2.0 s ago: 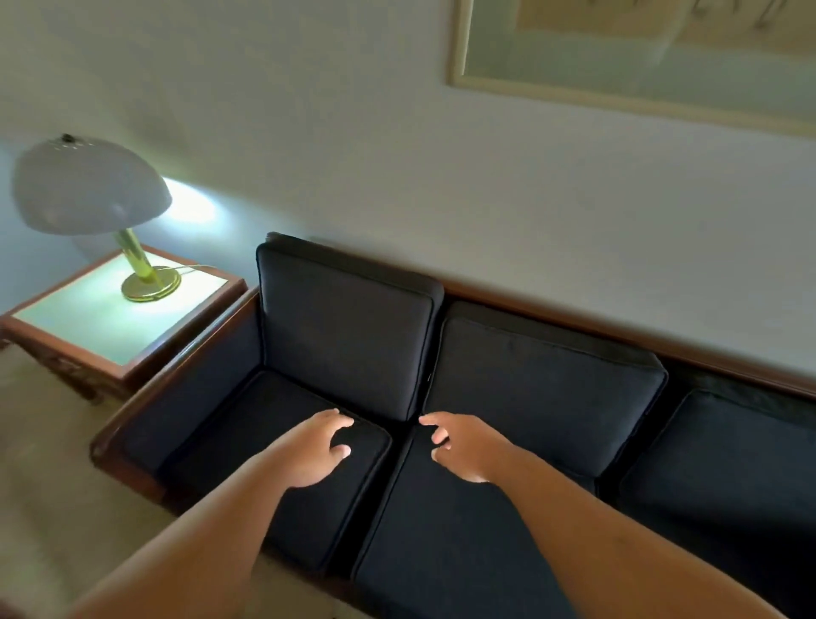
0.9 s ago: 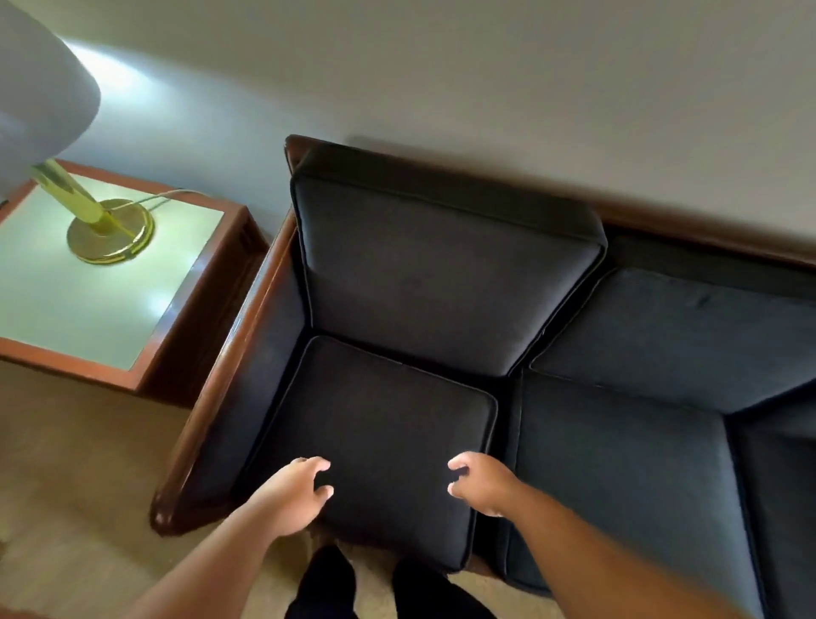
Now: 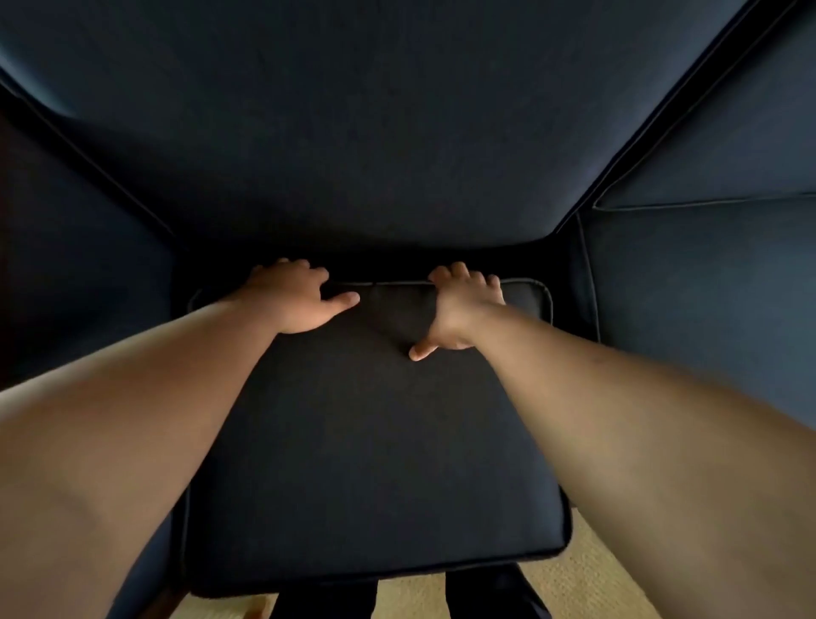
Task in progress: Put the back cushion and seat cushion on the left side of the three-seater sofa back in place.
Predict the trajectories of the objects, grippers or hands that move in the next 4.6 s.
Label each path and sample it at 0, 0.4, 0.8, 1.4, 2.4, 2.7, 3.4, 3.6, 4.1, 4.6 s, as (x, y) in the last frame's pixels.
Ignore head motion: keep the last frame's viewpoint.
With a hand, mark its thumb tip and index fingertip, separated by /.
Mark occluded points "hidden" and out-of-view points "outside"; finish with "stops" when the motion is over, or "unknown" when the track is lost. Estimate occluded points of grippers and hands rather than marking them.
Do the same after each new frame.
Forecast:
black zippered sofa back cushion: (376, 428) (378, 468) (387, 479) (408, 499) outside outside outside outside outside outside
left hand: (357, 291)/(323, 280) (368, 282)/(319, 324) (375, 318)/(342, 329) (381, 469)/(369, 351) outside unknown
right hand: (407, 362)/(435, 279) (416, 365)/(444, 300) (440, 390)/(460, 327) (488, 474)/(487, 394) outside unknown

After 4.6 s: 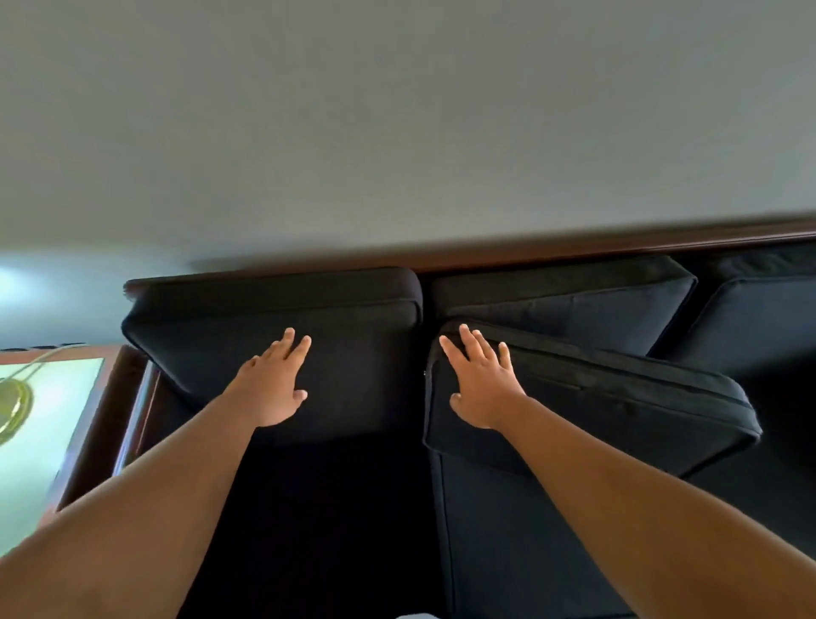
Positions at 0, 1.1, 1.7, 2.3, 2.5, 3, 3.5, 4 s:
black sofa seat cushion: (287, 355) (282, 390) (281, 444) (299, 530) (316, 531) stops
left hand: (304, 389)/(304, 331) (227, 425)/(221, 336) (228, 471)/(205, 411) outside/(255, 537) (239, 603)/(260, 559) (241, 594)/(264, 556) (244, 572)/(257, 541) (365, 421)/(372, 396)
right hand: (457, 392)/(448, 331) (330, 419)/(334, 371) (342, 505)/(342, 462) outside/(423, 579) outside/(424, 600) (363, 601)/(373, 564) (353, 545)/(361, 522) (467, 458)/(469, 446)

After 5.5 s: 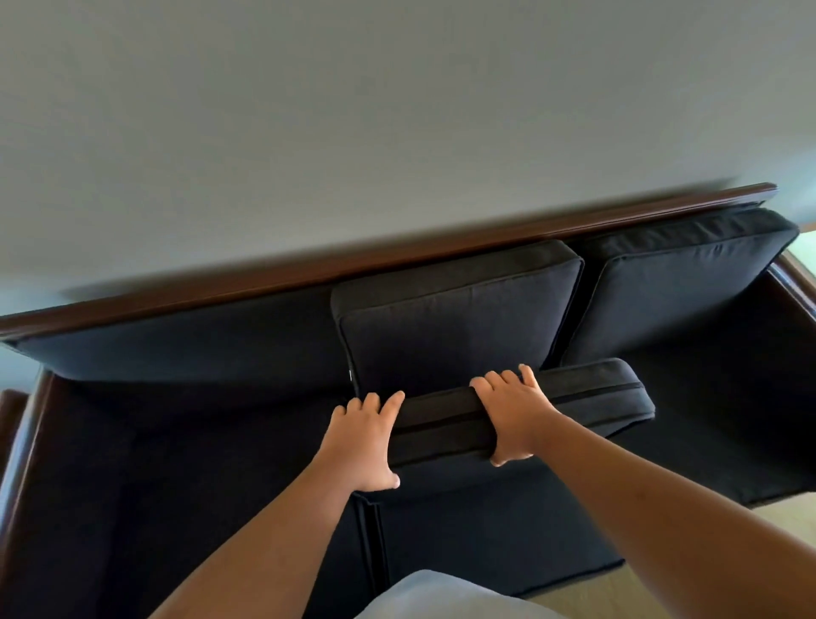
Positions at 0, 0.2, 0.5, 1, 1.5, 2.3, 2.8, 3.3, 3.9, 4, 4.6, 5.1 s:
black zippered sofa back cushion: (491, 431) (466, 444) (344, 483) (251, 511) (235, 511) (237, 499) (251, 481) (187, 486) (207, 502) (211, 520) (280, 594) outside
left hand: (400, 478)/(401, 387) (376, 496)/(375, 413) (241, 550)/(241, 452) outside/(64, 523) (59, 601)/(53, 511) (251, 505)/(251, 404) (224, 469)/(216, 367) (73, 517)/(84, 398) (99, 554)/(95, 470) (95, 566)/(91, 477) outside/(142, 517) outside
right hand: (491, 466)/(471, 384) (476, 469)/(450, 406) (345, 523)/(330, 447) (212, 573)/(200, 472) (199, 541)/(181, 471) (347, 535)/(366, 417) (304, 477)/(316, 371) (176, 511)/(200, 384) (174, 554)/(203, 413) (145, 573)/(169, 428) outside/(217, 516) outside

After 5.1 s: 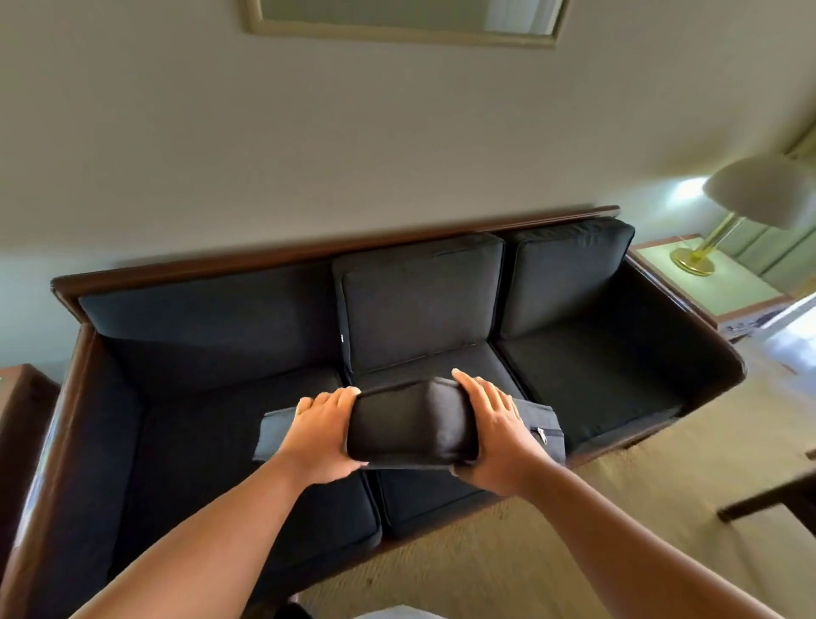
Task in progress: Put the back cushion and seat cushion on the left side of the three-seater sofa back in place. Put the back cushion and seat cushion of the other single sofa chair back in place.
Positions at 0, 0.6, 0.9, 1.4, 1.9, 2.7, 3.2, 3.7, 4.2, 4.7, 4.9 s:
black zippered sofa back cushion: (411, 428) (267, 455) (215, 442) (249, 431) (271, 425) (242, 377) (231, 326) (236, 329) stops
left hand: (369, 462)/(361, 399) (263, 459)/(259, 399) (198, 455)/(174, 392) (151, 451)/(148, 389) (171, 437)/(177, 378) (160, 387)/(157, 342) (160, 341)/(146, 286) (181, 343)/(148, 287) (149, 313)/(146, 280) (127, 337)/(136, 327) (116, 420)/(123, 405)
right hand: (451, 471)/(457, 372) (366, 445)/(351, 371) (306, 410)/(290, 343) (289, 416)/(302, 354) (292, 410)/(289, 363) (270, 363)/(263, 328) (255, 310)/(264, 265) (263, 320)/(269, 270) (245, 294)/(243, 286) (230, 303)/(219, 307) (212, 345)/(194, 351)

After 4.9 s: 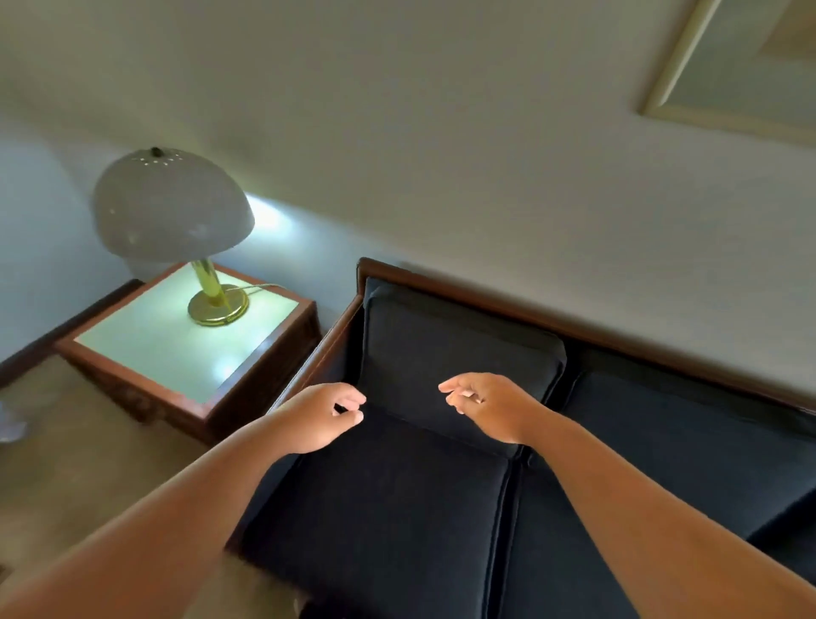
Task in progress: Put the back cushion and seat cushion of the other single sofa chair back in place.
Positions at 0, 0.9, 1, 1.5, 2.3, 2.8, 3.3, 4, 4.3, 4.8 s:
right hand: (455, 397)/(438, 391) outside outside outside outside outside outside outside outside outside

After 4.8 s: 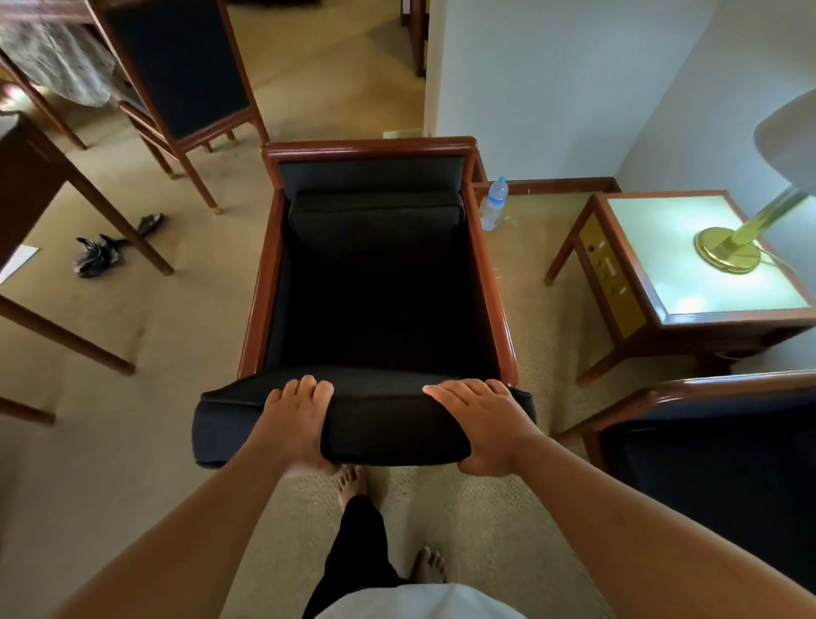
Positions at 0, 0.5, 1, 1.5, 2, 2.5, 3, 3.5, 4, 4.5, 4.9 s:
black armchair seat cushion: (370, 415) (370, 404) (383, 422) (384, 415) (386, 418) (393, 400) (394, 410) stops
left hand: (344, 470)/(331, 397) (350, 456)/(335, 402) (370, 485)/(347, 440) (370, 475)/(343, 443) (365, 479)/(343, 450) (351, 419)/(338, 396) (348, 388)/(338, 381) (326, 240)/(325, 224) (336, 229)/(335, 190) (339, 231)/(335, 202) (337, 244)/(337, 218)
right hand: (453, 462)/(429, 383) (460, 432)/(420, 365) (475, 458)/(424, 397) (440, 463)/(421, 397) (438, 467)/(412, 408) (424, 409)/(401, 364) (422, 383)/(420, 367) (391, 232)/(390, 211) (388, 226)/(392, 187) (387, 229)/(393, 194) (394, 239)/(395, 212)

